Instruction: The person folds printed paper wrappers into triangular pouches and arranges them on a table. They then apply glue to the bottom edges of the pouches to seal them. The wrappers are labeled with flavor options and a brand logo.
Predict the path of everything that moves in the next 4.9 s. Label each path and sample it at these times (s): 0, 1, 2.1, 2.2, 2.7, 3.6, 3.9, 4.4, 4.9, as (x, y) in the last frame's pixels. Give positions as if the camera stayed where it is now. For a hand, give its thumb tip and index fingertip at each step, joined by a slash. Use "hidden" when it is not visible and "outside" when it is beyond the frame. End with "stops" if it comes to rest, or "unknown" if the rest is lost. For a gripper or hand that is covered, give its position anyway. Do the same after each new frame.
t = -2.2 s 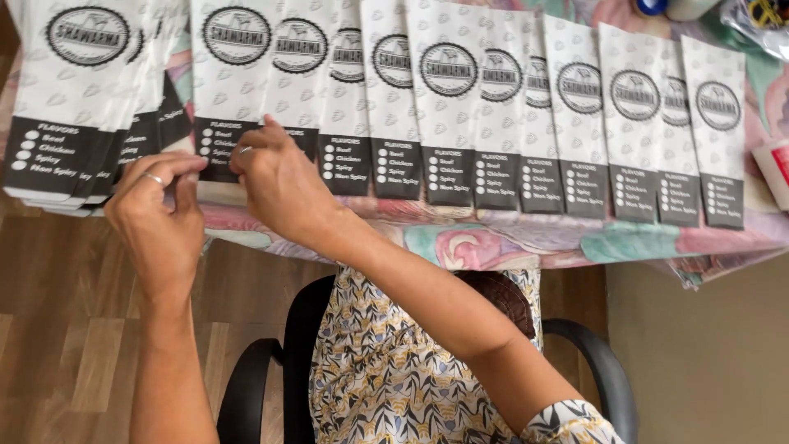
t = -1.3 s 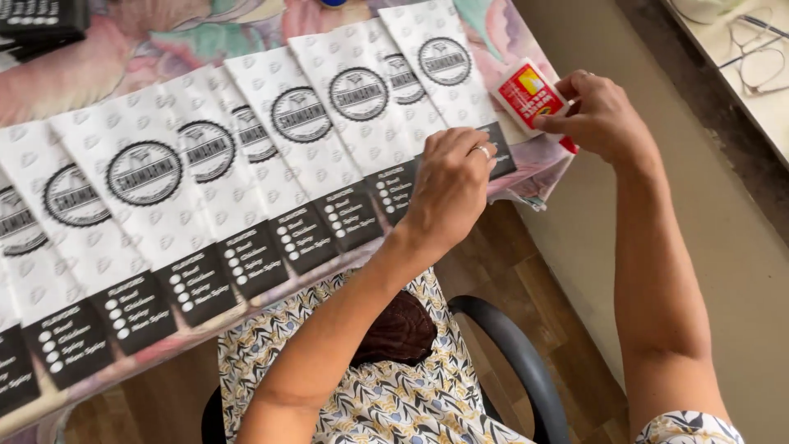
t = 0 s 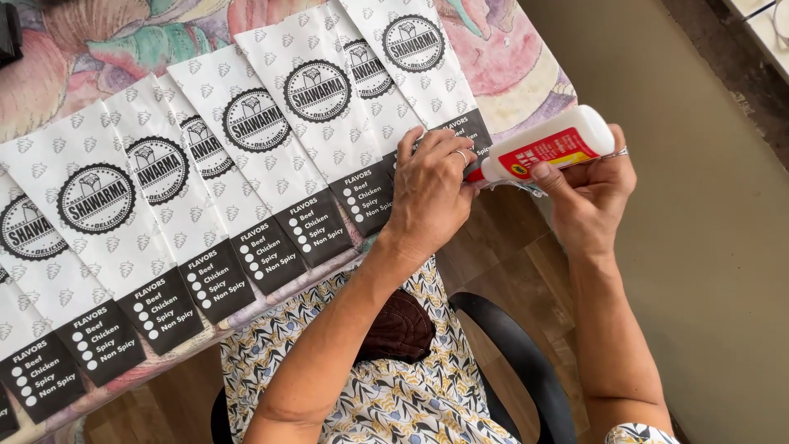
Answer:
white glue bottle with red nozzle: (549, 148) (572, 142) (603, 138) (585, 143) (487, 173) (529, 161) (498, 169) (488, 170) (530, 163)
left hand: (477, 188)/(472, 158) (472, 168)/(473, 164) (443, 169)/(446, 160) (434, 186)/(428, 180) (431, 220)/(423, 182) (425, 195)/(424, 186) (411, 188)/(422, 187) (407, 183)/(422, 186) (382, 208)/(376, 202)
right hand: (536, 164)/(573, 142) (563, 156)/(604, 143) (598, 148)/(612, 142) (580, 156)/(597, 142) (480, 190)/(516, 167) (521, 176)/(559, 153) (498, 181)/(529, 156) (485, 182)/(516, 154) (525, 182)/(560, 140)

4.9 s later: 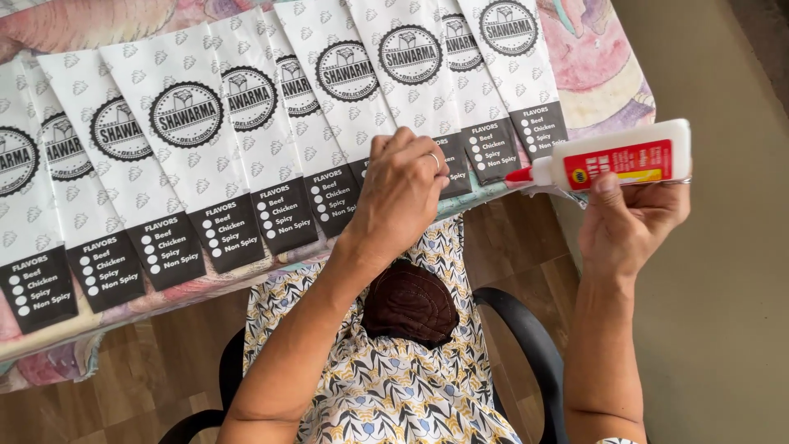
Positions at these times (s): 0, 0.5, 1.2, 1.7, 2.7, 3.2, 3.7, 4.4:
white glue bottle with red nozzle: (613, 159) (507, 174) (565, 163) (538, 170) (571, 179) (580, 176) (588, 172) (541, 178)
left hand: (449, 181)/(445, 174) (437, 212)/(440, 184) (460, 198)/(443, 183) (437, 183)/(442, 190) (457, 188)/(452, 192) (464, 184)/(460, 193) (451, 180)/(452, 188) (429, 183)/(449, 177)
right hand: (605, 176)/(645, 142) (502, 189)/(537, 163) (553, 174)/(577, 159) (529, 182)/(567, 146) (592, 179)/(573, 178) unknown

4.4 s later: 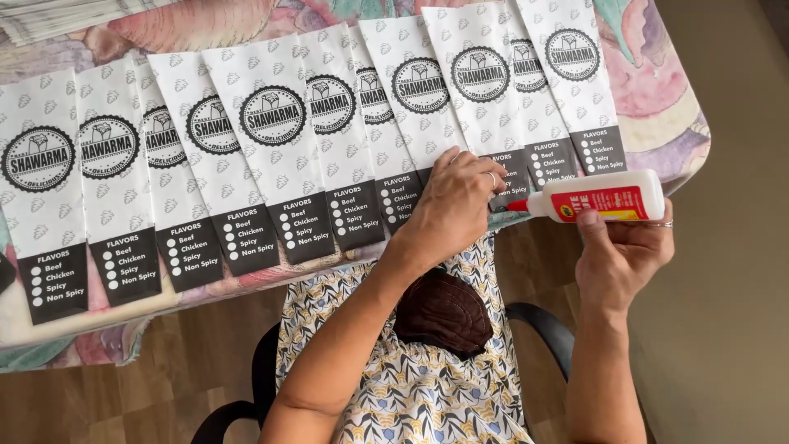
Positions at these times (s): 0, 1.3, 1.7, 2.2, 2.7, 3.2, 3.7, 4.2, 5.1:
white glue bottle with red nozzle: (595, 200) (542, 202) (558, 203) (564, 200) (531, 205) (534, 206) (513, 206) (472, 212) (492, 207)
left hand: (481, 198)/(501, 194) (454, 240)/(444, 203) (457, 237)/(444, 203) (457, 225)/(444, 203) (440, 211)/(443, 202) (449, 212)/(444, 206) (400, 234)/(394, 217) (400, 250)/(392, 222) (405, 230)/(397, 217)
right hand: (586, 210)/(618, 205) (535, 219)/(573, 198) (549, 218)/(585, 203) (555, 212)/(591, 194) (523, 221)/(557, 196) (527, 222)/(555, 201) (506, 225)/(552, 177) (471, 232)/(501, 204) (487, 225)/(518, 203)

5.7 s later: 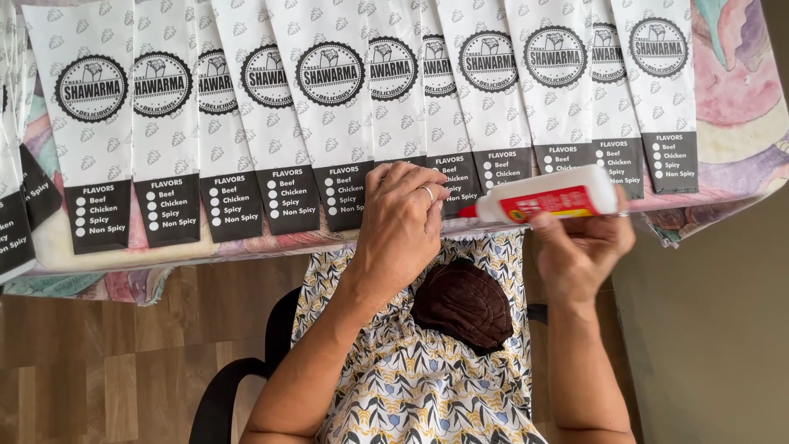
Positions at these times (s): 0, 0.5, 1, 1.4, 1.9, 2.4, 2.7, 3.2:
white glue bottle with red nozzle: (545, 199) (589, 198) (471, 194) (513, 191) (521, 190) (493, 196) (487, 194) (498, 188)
left hand: (437, 200)/(445, 194) (413, 199)/(416, 182) (393, 235)/(399, 209) (394, 233)/(399, 208) (406, 221)/(401, 199) (382, 213)/(399, 209) (380, 214)/(399, 211) (346, 204)/(350, 185)
right hand: (538, 217)/(576, 193) (584, 212)/(615, 198) (467, 215)/(498, 184) (509, 209)/(546, 183) (514, 211)/(559, 185) (487, 215)/(525, 188) (482, 214)/(516, 187) (497, 210)/(537, 174)

